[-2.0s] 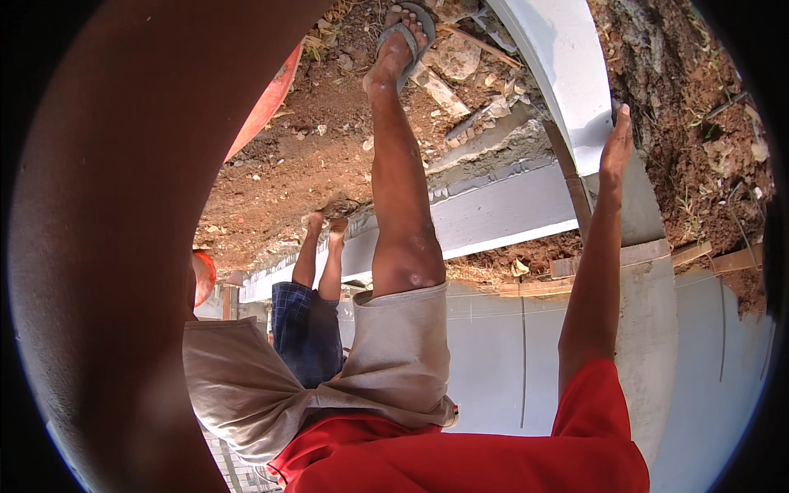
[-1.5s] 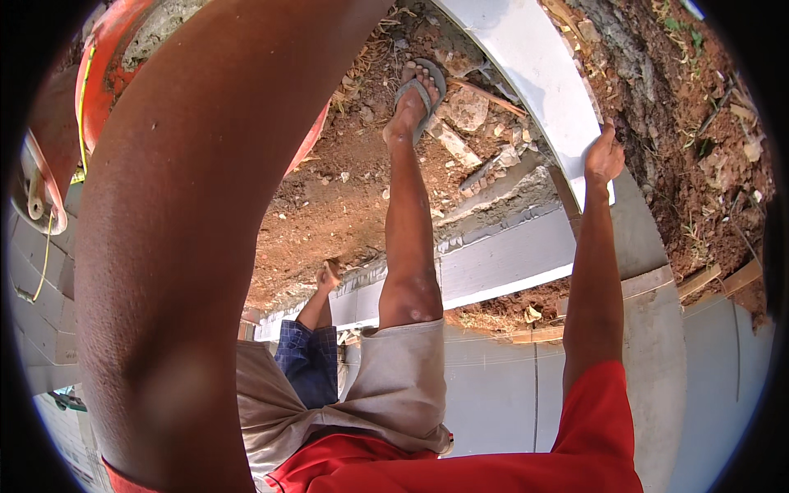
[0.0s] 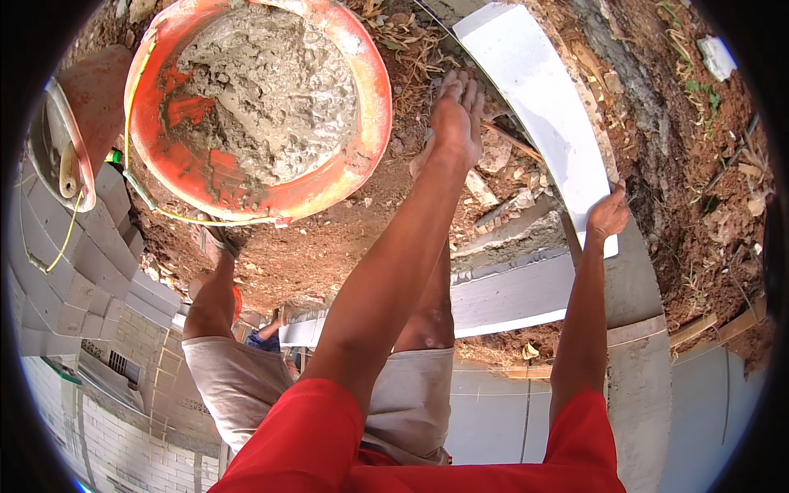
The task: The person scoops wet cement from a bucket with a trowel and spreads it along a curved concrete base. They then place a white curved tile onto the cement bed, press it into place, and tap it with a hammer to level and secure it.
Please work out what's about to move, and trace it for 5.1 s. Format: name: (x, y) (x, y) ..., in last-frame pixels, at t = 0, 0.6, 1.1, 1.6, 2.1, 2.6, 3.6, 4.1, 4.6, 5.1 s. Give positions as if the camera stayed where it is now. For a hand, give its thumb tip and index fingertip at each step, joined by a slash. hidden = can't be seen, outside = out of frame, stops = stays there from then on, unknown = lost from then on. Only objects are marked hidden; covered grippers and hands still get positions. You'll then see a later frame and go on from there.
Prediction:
white lightweight concrete block: (549, 105) (552, 111) (562, 109) (565, 113) (568, 117) (561, 117) (550, 140) (559, 150) (562, 156) (581, 173)
left hand: (455, 84)/(460, 75) (445, 33)/(461, 45) (439, 19)/(445, 33) (557, 96)/(484, 68) (559, 101)/(481, 67) (547, 84)/(480, 51) (512, 66)/(470, 46) (517, 69)/(473, 54) (511, 74)/(456, 63) (515, 177)/(565, 152)
right hand: (623, 181)/(614, 186) (623, 187)/(618, 185) (625, 188)/(619, 184) (625, 191)/(622, 185) (626, 191)/(622, 186) (620, 186)/(615, 188) (617, 209)/(608, 209) (616, 214)/(611, 216) (607, 213)/(606, 219) (445, 243)/(438, 239)

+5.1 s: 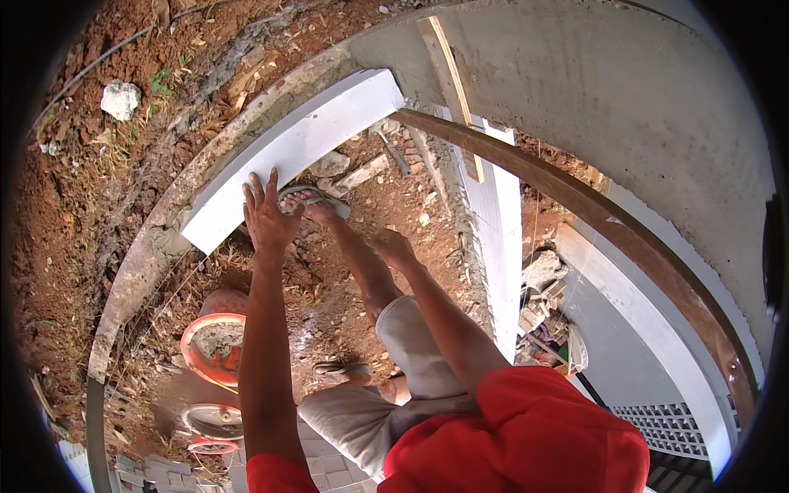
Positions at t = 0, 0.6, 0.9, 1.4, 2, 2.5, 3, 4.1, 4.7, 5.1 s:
white lightweight concrete block: (290, 145) (275, 154) stops
trowel with wooden handle: (225, 418) (225, 418) (225, 418) (225, 418) (225, 418) (225, 418) (225, 418) (225, 418) (223, 387) (227, 394)
left hand: (294, 206)/(271, 168) (235, 289)/(217, 283) (299, 378)/(297, 380) (389, 411)/(384, 405) (375, 420)/(364, 419) (389, 406)/(376, 396) (407, 362)/(406, 358) (256, 384)/(256, 385) (219, 385)/(218, 374) (222, 400)/(222, 394)
right hand: (371, 239)/(373, 240) (411, 250)/(412, 247) (435, 254)/(432, 252) (429, 294)/(430, 284) (439, 283)/(437, 274) (475, 266)/(473, 267) (418, 297)/(421, 287) (221, 351)/(221, 340) (280, 367)/(280, 360) (282, 348)/(283, 338)

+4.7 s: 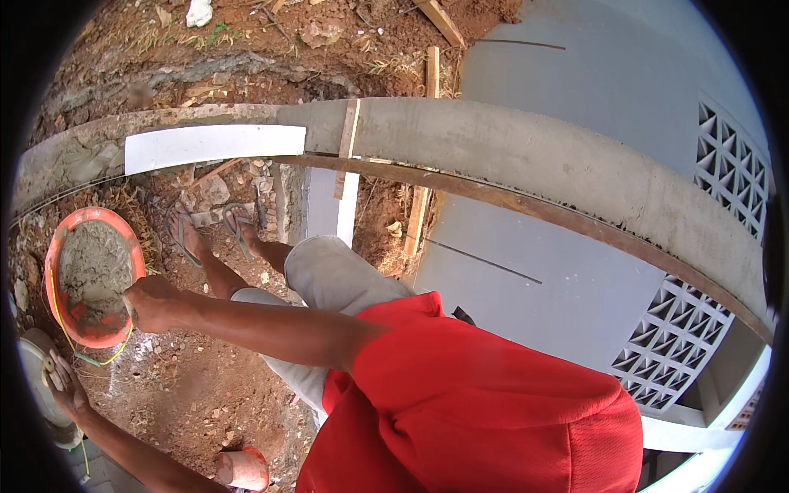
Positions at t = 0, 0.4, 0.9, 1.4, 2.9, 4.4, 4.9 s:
trowel with wooden handle: (52, 372) (53, 393) (63, 386) hidden (298, 172) (297, 152) (308, 143)
right hand: (142, 317)/(142, 312) (160, 281)/(161, 276) (59, 383)/(82, 373) (53, 379)/(51, 351) (285, 193)/(308, 179) (277, 161)/(280, 167) (300, 148)/(299, 150)

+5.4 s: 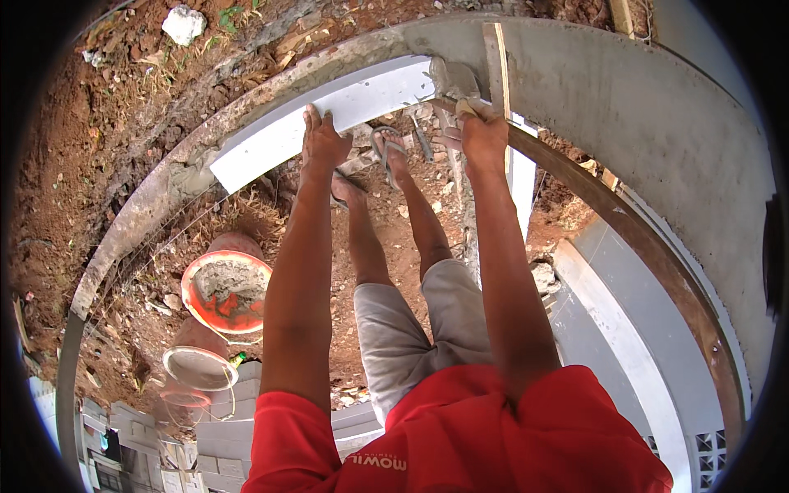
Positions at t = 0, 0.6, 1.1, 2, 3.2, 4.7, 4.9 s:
trowel with wooden handle: (461, 96) (456, 86) (445, 132) (427, 98) (440, 96) (452, 127) (453, 118)
left hand: (350, 134)/(326, 110) (356, 134)/(330, 113) (353, 130)/(325, 112) (343, 134)/(319, 113) (362, 130)/(343, 97) (355, 121)/(337, 96) (339, 134)/(328, 105)
right hand: (461, 111)/(459, 103) (449, 101)/(451, 93) (428, 168)/(442, 145) (399, 131)/(421, 122) (411, 127)/(427, 121) (455, 157)/(466, 134) (451, 152)/(461, 139)

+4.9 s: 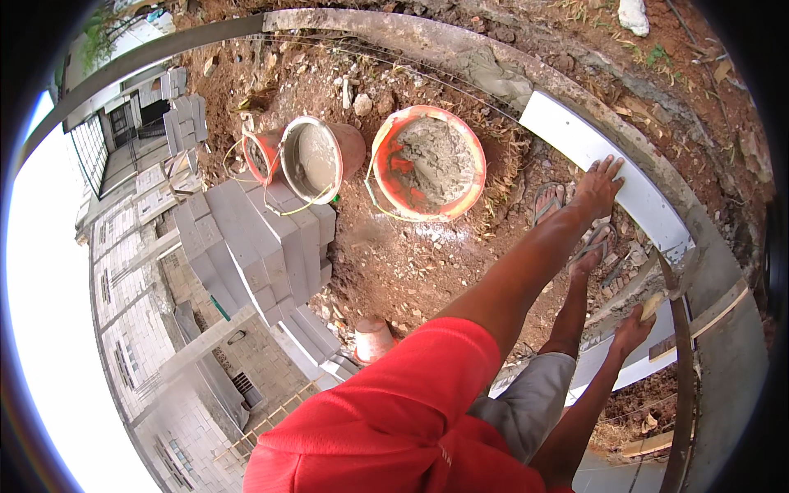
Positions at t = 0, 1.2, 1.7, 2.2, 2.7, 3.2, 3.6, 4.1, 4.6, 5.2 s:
white lightweight concrete block: (613, 166) (613, 161) (633, 181) (643, 208) (641, 203) (641, 194) (630, 183) (626, 178) stops
trowel with wooden handle: (666, 290) (608, 290) (606, 246) (606, 235) stops
metal claw hammer: (616, 267) (616, 267) (616, 267) (616, 267) (620, 256) (626, 270) (620, 311) (661, 265) stops
left hand: (608, 198)/(622, 175) (593, 179)/(612, 156) (604, 183)/(616, 162) (624, 202)/(659, 210) (638, 204)/(667, 206) (637, 208)/(664, 199) (639, 213)/(663, 200) (641, 215)/(665, 207) stops
right hand: (637, 303)/(646, 304) (579, 292)/(580, 290) (583, 240)/(583, 239) (604, 236)/(601, 240) (613, 255)/(618, 260) (618, 268)/(615, 268) (610, 313)/(614, 310) (642, 267)/(644, 271) (645, 262)/(645, 268) (646, 261)/(647, 268)

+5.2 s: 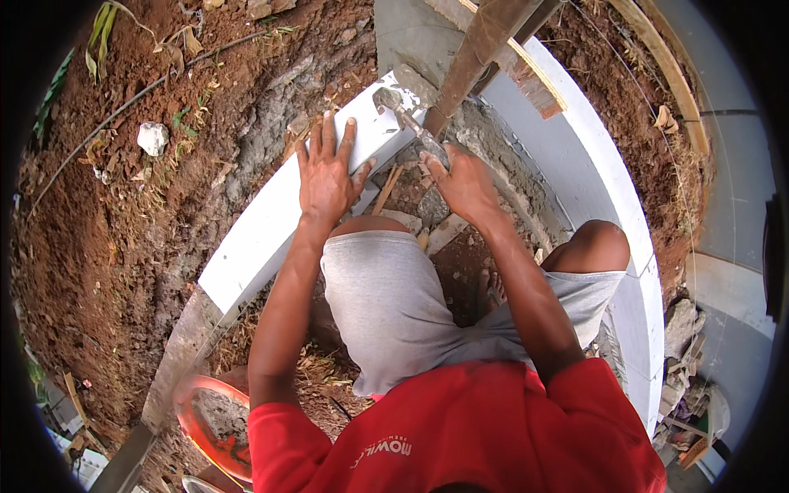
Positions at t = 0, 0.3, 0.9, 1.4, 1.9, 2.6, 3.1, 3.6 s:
white lightweight concrete block: (302, 191) (303, 196) (297, 199) (297, 202) (307, 178) (334, 168) (340, 164) (326, 173)
metal claw hammer: (413, 124) (416, 128) (442, 111) (423, 120) (445, 176) (409, 133) (412, 133) (414, 176)
left hand: (371, 164)/(351, 123) (374, 164)/(354, 124) (375, 157)/(356, 116) (373, 157)/(355, 118) (365, 156)/(344, 111) (350, 160)/(328, 109) (354, 160)/(325, 108) (348, 164)/(327, 116)
right hand: (424, 156)/(447, 155) (427, 164)/(447, 161) (436, 152)/(442, 158) (424, 146)/(433, 149) (464, 224)/(468, 201) (424, 176)/(424, 156) (428, 173)/(427, 156) (451, 231)/(447, 216)

